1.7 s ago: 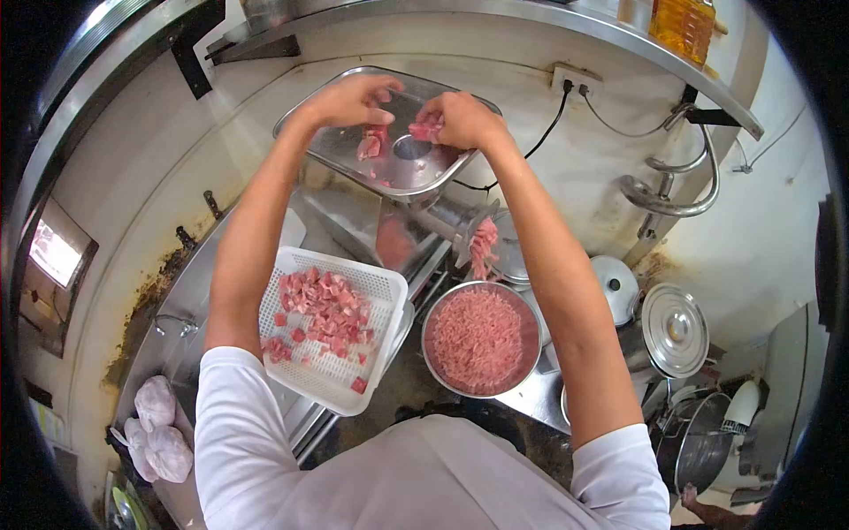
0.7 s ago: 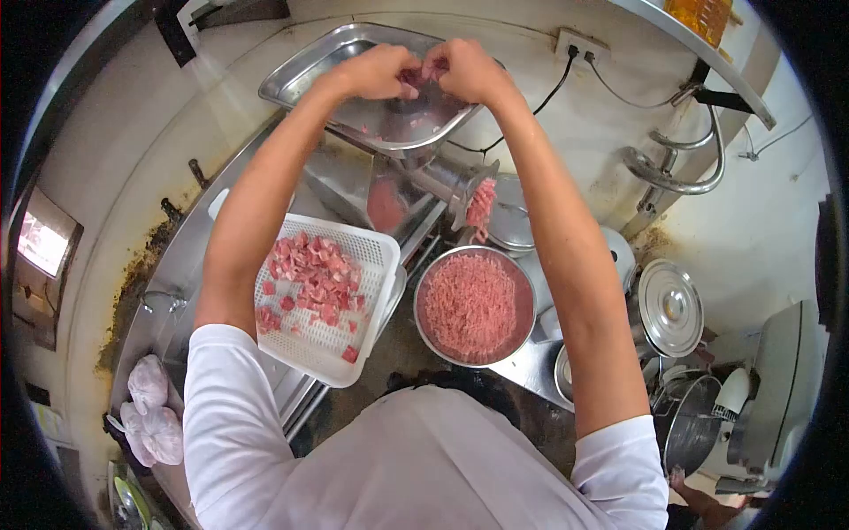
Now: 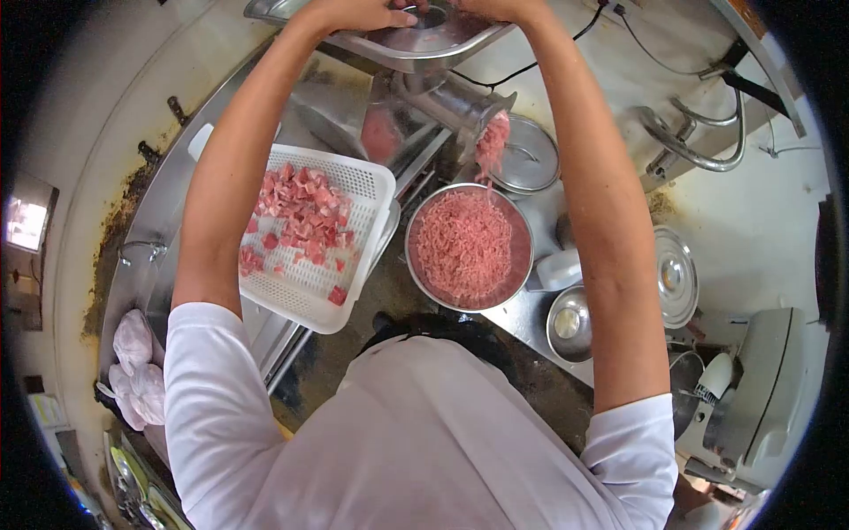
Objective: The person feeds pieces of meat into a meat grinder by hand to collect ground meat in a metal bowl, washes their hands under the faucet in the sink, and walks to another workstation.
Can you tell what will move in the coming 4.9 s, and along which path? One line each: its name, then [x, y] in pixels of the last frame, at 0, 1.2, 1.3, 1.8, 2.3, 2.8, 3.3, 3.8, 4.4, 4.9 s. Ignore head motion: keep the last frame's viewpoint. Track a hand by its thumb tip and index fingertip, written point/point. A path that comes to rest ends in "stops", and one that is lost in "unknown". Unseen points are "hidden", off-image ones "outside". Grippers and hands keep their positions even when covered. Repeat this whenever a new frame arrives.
white perforated plastic basket: [310, 237] [285, 224] [282, 222] [298, 231] stops
handful of raw meat chunks: hidden [312, 210] [321, 223] [307, 240] [318, 225] [279, 208] outside outside outside [420, 7]
left hand: [413, 22]/[412, 6] [296, 172]/[291, 174] [315, 189]/[311, 189] [294, 259]/[283, 249] [316, 223]/[305, 224] [290, 204]/[279, 197] outside [389, 19]/outside outside [395, 18]/outside
right hand: outside [342, 225]/[334, 216] [338, 223]/[330, 212] [340, 242]/[326, 201] [342, 242]/[319, 206] [295, 239]/[281, 189] unknown

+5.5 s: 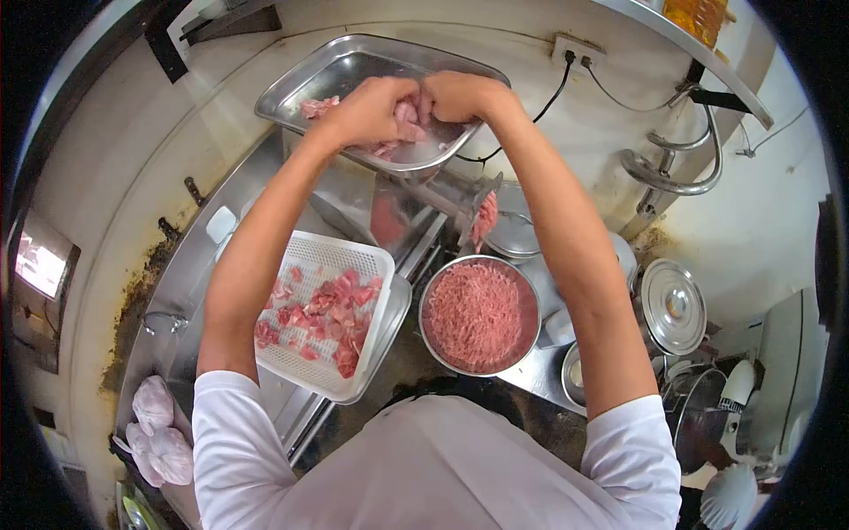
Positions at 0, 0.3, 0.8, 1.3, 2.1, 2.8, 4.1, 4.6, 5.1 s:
handful of raw meat chunks: [409, 117] [377, 136] [389, 135] [426, 113] [422, 93] hidden hidden hidden hidden
handful of raw meat chunks: hidden hidden hidden hidden hidden [322, 314] [276, 270] [287, 75] [377, 83]
left hand: [410, 124]/[414, 101] [390, 111]/[388, 83] [410, 121]/[416, 87] [422, 121]/[421, 94] [405, 120]/[411, 85] [293, 187]/[292, 161] [281, 269]/[268, 254] [287, 49]/[305, 37] [390, 124]/[401, 100]
right hand: [429, 111]/[427, 115] [441, 75]/[436, 74] [446, 64]/[445, 65] [445, 66]/[447, 65] [434, 94]/[425, 85] [485, 71]/[485, 65] [286, 294]/[272, 252] [297, 78]/[285, 52] [439, 102]/[420, 86]

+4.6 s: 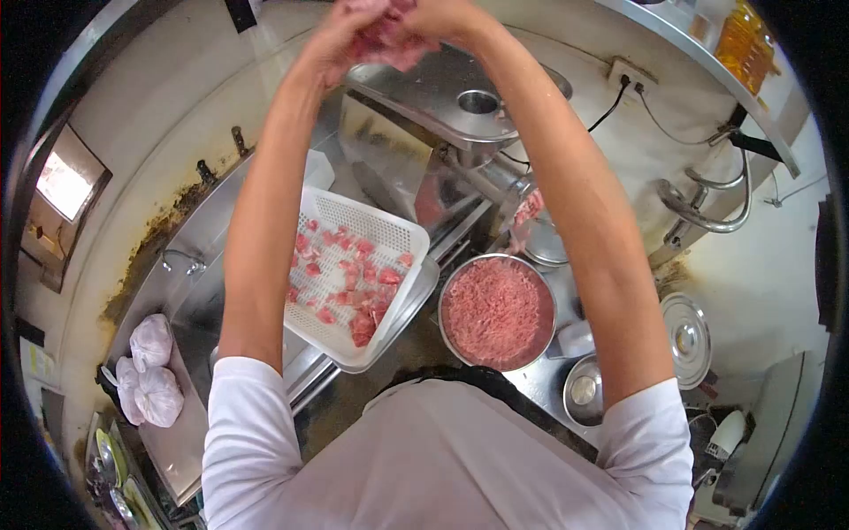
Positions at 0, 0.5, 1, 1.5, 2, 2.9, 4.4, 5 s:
handful of raw meat chunks: [389, 33] [460, 63] [468, 66] [479, 96] [486, 100] [476, 96] [479, 92] [432, 74]
left hand: [382, 14]/[397, 8] [460, 104]/[473, 86] [454, 64]/[468, 54] [465, 109]/[481, 89] [471, 108]/[478, 95] [461, 92]/[461, 83] [466, 103]/[481, 81] [425, 76]/[444, 65]
right hand: [388, 42]/[377, 17] [506, 95]/[491, 77] [505, 84]/[496, 72] [498, 102]/[494, 94] [500, 111]/[496, 105] [502, 91]/[501, 82] stops

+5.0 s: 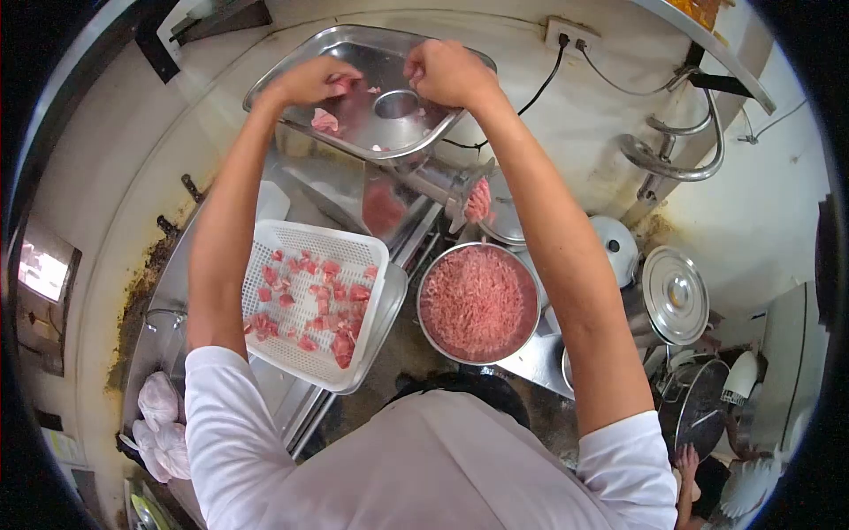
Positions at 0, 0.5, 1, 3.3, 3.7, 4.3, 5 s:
handful of raw meat chunks: [340, 87] [347, 118] hidden hidden hidden hidden hidden
handful of raw meat chunks: hidden hidden hidden [347, 325] [347, 325] [339, 329] [276, 291]
left hand: [339, 88]/[357, 71] [344, 126]/[350, 106] [385, 113]/[403, 106] unknown
right hand: [422, 83]/[412, 72] [412, 107]/[411, 99] [411, 57]/[411, 55] unknown

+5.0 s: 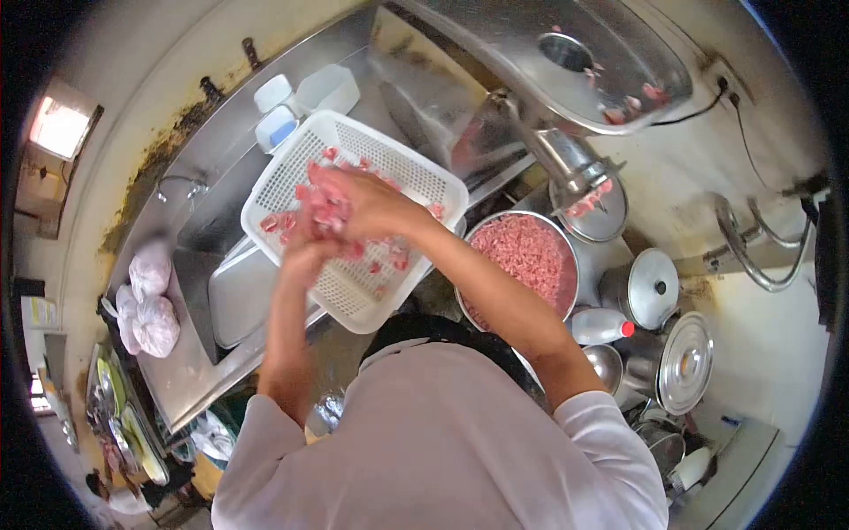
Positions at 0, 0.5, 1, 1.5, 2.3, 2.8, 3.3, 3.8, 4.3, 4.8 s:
handful of raw meat chunks: [328, 209] outside [596, 43] [570, 12] [590, 49] hidden hidden hidden hidden hidden
handful of raw meat chunks: hidden [372, 216] [372, 216] [372, 216] [372, 216] [372, 216] [372, 216] [362, 211] [378, 235] [378, 235]
left hand: [342, 250]/[330, 189] outside [575, 67]/[592, 28] [549, 28]/[561, 15] [564, 44]/[588, 32] [583, 25]/[586, 16] outside [366, 186]/[350, 173] [323, 213]/[306, 214] [349, 192]/[328, 180]
right hand: [348, 236]/[323, 186] outside [613, 40]/[620, 24] [601, 68]/[607, 22] [612, 73]/[604, 56] [611, 64]/[607, 38] [647, 48]/[645, 28] [417, 248]/[404, 237] stops

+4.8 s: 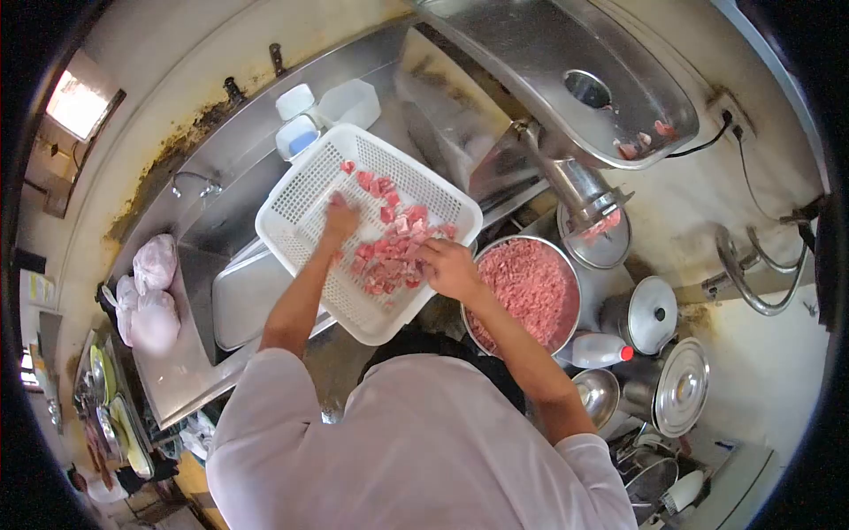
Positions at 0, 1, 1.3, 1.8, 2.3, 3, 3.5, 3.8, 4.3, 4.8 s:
handful of raw meat chunks: [395, 252] [393, 262] [394, 259] [393, 249] [378, 15] [615, 70] [656, 105] [647, 104] [638, 83] [645, 102]
left hand: [365, 207]/[344, 192] [381, 263]/[379, 240] [398, 270]/[388, 258] [383, 223]/[381, 219] outside [574, 74]/[573, 35] [593, 90]/[599, 76] [581, 94]/[584, 66] [584, 30]/[591, 17] [581, 75]/[614, 53]
right hand: [429, 266]/[421, 255] [425, 265]/[425, 231] [428, 278]/[410, 230] [406, 269]/[385, 220] [370, 80]/[350, 4] [631, 99]/[621, 64] [628, 94]/[633, 88] [624, 102]/[620, 82] [617, 101]/[624, 79] [609, 114]/[615, 83]

